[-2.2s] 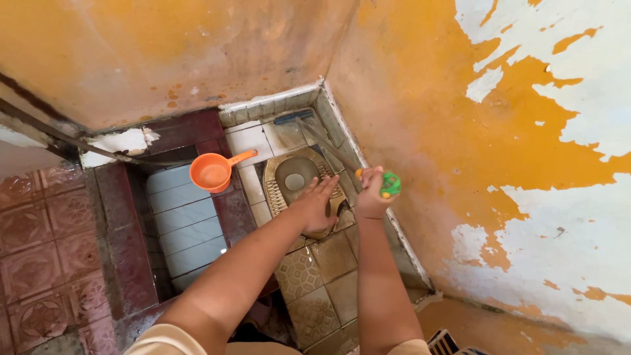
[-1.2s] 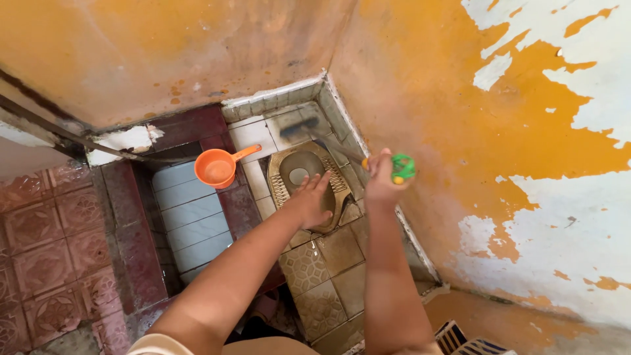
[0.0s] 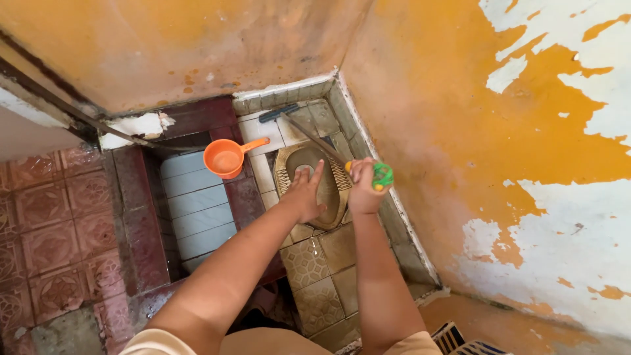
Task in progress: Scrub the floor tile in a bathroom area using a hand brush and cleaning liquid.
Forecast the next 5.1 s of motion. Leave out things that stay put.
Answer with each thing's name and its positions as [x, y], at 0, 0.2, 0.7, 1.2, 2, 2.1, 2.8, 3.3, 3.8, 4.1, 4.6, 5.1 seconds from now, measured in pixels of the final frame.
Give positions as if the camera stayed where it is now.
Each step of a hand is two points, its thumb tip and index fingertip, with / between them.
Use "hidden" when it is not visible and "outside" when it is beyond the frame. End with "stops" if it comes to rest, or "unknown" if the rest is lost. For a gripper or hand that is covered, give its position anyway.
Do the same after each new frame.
long-handled scrub brush with yellow grip: [325, 147] [331, 161] [317, 167] [304, 174] [305, 184] [304, 181] [297, 168] [301, 159] [295, 166] [299, 167] [308, 172] [311, 174]
left hand: [324, 209]/[320, 159] [326, 203]/[320, 149] [330, 190]/[323, 162] [323, 193]/[322, 180] [329, 205]/[324, 201] [326, 202]/[323, 194] [331, 197]/[326, 187] [339, 179]/[332, 175] [330, 181]/[323, 177] [323, 181]/[316, 180] [331, 184]/[325, 184] [344, 189]/[339, 192]
right hand: [369, 158]/[362, 176] [378, 155]/[373, 175] [352, 169]/[351, 190] [339, 188]/[336, 202] [349, 203]/[338, 218] [350, 201]/[342, 220] [329, 185]/[327, 208] [339, 161]/[340, 183] [321, 167]/[323, 184] [318, 176]/[319, 184] [331, 179]/[331, 192] [343, 189]/[346, 193]

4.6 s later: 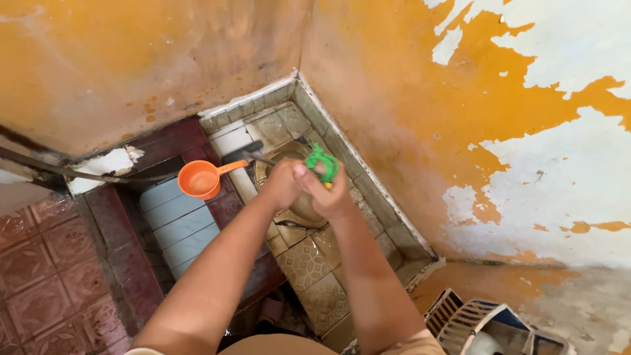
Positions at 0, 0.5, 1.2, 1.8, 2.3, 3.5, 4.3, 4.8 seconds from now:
long-handled scrub brush with yellow grip: [281, 169] [284, 170] [288, 165] [302, 160] [316, 163] [301, 158] [297, 172] [299, 175]
left hand: [308, 177]/[302, 178] [320, 178]/[317, 182] [318, 177]/[316, 179] [335, 179]/[337, 171] [349, 181]/[346, 177] [330, 179]/[326, 175] [321, 195]/[324, 190] [315, 207]/[314, 201]
right hand: [300, 168]/[303, 181] [313, 175]/[317, 178] [315, 167]/[317, 178] [333, 168]/[332, 182] [362, 154]/[366, 181] [341, 158]/[339, 182] [340, 185]/[330, 205] [332, 199]/[322, 211]

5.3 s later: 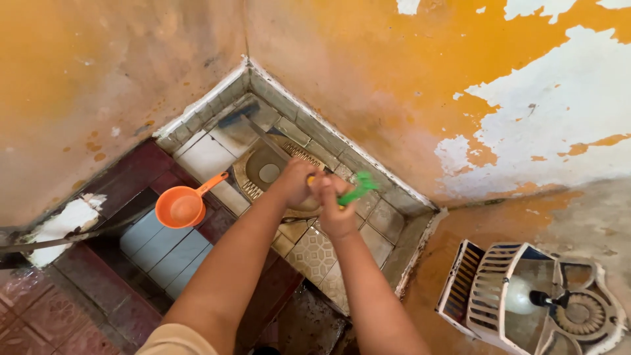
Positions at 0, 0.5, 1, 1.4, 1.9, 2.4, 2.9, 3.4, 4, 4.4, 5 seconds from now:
long-handled scrub brush with yellow grip: [290, 161] [295, 156] [295, 160] [363, 207] [383, 224] [389, 233] [400, 245] [375, 228] [377, 245] [343, 251] [374, 260]
left hand: [321, 177]/[320, 177] [320, 182]/[318, 175] [326, 183]/[320, 182] [398, 229]/[396, 227] [421, 248]/[418, 242] [427, 257]/[429, 253] [435, 270]/[445, 257] [401, 251]/[402, 243] [422, 260]/[411, 258] [390, 259]/[390, 251] [379, 249]/[383, 239]
right hand: [324, 181]/[318, 195] [331, 172]/[325, 187] [331, 182]/[328, 199] [431, 240]/[426, 264] [467, 259]/[461, 285] [484, 281]/[474, 304] [510, 287]/[496, 310] [443, 260]/[422, 280] [496, 299]/[490, 325] [444, 287]/[438, 310] [535, 282]/[508, 308]

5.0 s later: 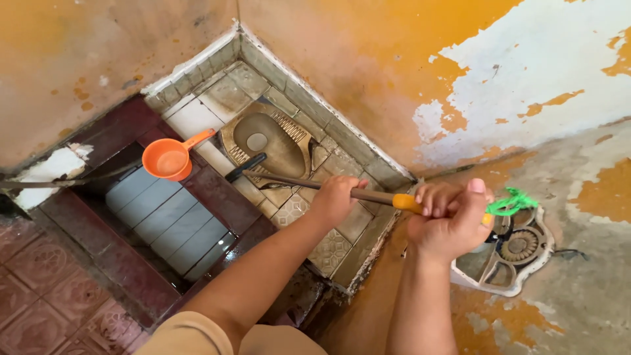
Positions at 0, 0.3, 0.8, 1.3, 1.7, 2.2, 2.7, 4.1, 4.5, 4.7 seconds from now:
long-handled scrub brush with yellow grip: [353, 192] [337, 184] [359, 198] [334, 195] [309, 188] [350, 205] [355, 211] [369, 227] [302, 186] [340, 201]
left hand: [359, 194]/[364, 185] [347, 180]/[345, 179] [371, 194]/[369, 191] [344, 198]/[351, 188] [324, 186]/[325, 185] [364, 211]/[368, 200] [368, 220]/[373, 207] [378, 237]/[384, 227] [318, 192]/[324, 188] [344, 201]/[355, 198]
right hand: [480, 185]/[459, 212] [439, 175]/[425, 201] [489, 191]/[467, 216] [434, 195]/[426, 221] [392, 196]/[382, 220] [473, 220]/[454, 227] [479, 222]/[467, 256] [501, 254]/[478, 282] [387, 206]/[378, 225] [456, 221]/[437, 244]

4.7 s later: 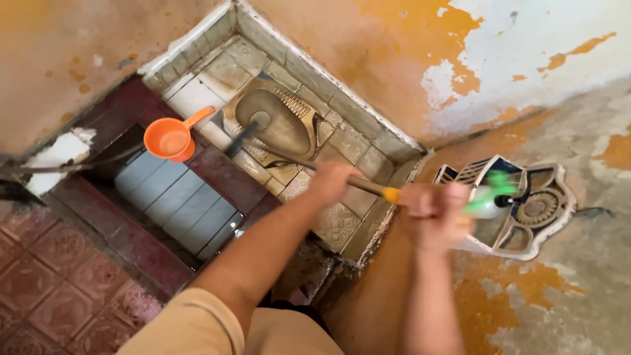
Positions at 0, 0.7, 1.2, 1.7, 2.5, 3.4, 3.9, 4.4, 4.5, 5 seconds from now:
long-handled scrub brush with yellow grip: [341, 177] [371, 191] [339, 174] [341, 180] [334, 175] [384, 205] [360, 185] [324, 177] [331, 180] [312, 169]
left hand: [347, 179]/[357, 174] [362, 196]/[359, 189] [337, 184]/[333, 170] [340, 187]/[343, 183] [329, 184]/[337, 175] [384, 213]/[388, 205] [359, 191]/[366, 185] [323, 185]/[329, 177] [331, 189]/[339, 182] [318, 172]/[321, 169]
right hand: [461, 187]/[442, 214] [511, 214]/[466, 229] [428, 194]/[404, 206] [428, 207]/[407, 215] [436, 204]/[405, 216] [527, 241]/[486, 247] [480, 203]/[452, 218] [409, 200]/[388, 214] [424, 204]/[401, 221] [395, 181]/[379, 203]

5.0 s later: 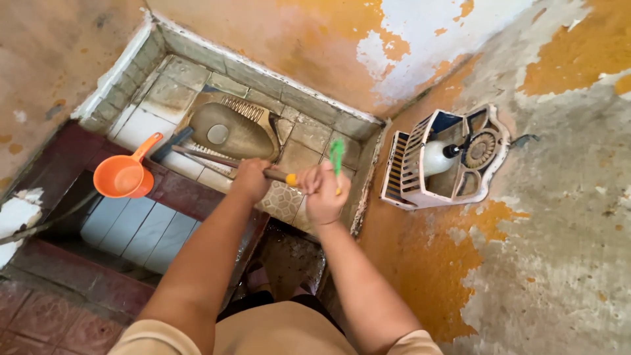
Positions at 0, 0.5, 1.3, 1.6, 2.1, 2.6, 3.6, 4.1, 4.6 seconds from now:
long-handled scrub brush with yellow grip: [259, 172] [297, 181] [266, 183] [295, 182] [261, 182] [285, 177] [313, 182] [264, 171] [270, 174]
left hand: [274, 173]/[277, 169] [313, 188]/[313, 182] [284, 189]/[286, 186] [312, 188]/[316, 182] [274, 187]/[278, 179] [298, 184]/[306, 177] [333, 189]/[334, 182] [287, 177]/[285, 172] [290, 179]/[297, 172]
right hand: [331, 162]/[322, 187] [394, 164]/[378, 190] [338, 176]/[331, 198] [387, 164]/[377, 193] [326, 176]/[322, 197] [368, 166]/[358, 191] [419, 162]/[408, 190] [337, 157]/[333, 180] [348, 158]/[342, 182]

